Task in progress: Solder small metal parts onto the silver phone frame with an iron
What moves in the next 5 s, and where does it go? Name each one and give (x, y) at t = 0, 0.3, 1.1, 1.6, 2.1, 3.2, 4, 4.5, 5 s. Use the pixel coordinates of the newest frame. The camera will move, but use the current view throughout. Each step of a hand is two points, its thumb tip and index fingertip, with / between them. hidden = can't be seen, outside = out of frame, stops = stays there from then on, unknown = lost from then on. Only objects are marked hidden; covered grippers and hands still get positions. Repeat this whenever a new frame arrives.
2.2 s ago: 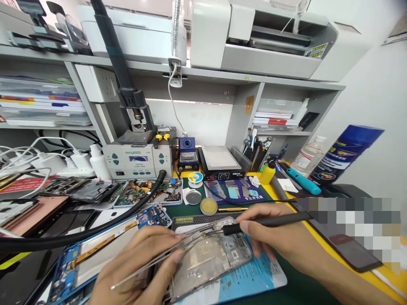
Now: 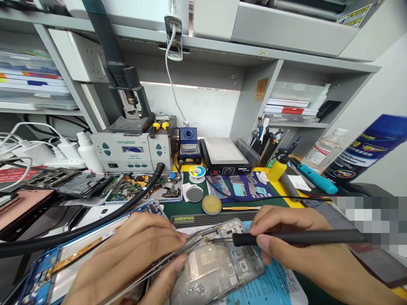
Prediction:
black soldering iron: (280, 239) (283, 239) (281, 242) (284, 240) (282, 243) (284, 243) (287, 243) stops
left hand: (173, 251)/(184, 250) (174, 253)/(186, 254) (173, 255)/(184, 251) (172, 255)/(184, 251) (171, 253)/(183, 249) (172, 248)/(187, 250) (175, 250)/(191, 259) unknown

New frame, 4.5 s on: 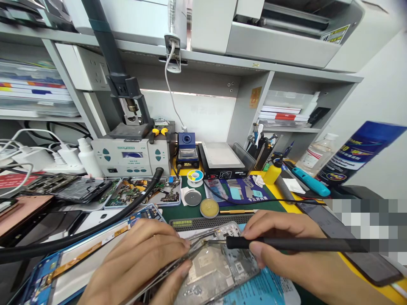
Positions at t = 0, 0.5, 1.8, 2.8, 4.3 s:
black soldering iron: (280, 244) (280, 243) (272, 201) (266, 205) (263, 206)
metal tweezers: (165, 269) (166, 268) (170, 190) (165, 203) (164, 209)
right hand: (246, 242)/(244, 245) (248, 240)/(246, 243) (246, 211)/(251, 214) (229, 208)/(242, 221) (225, 216)/(242, 226)

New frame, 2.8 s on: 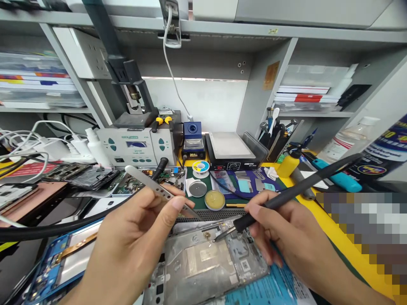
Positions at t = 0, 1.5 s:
right hand: (235, 201)/(250, 217) (231, 210)/(250, 222)

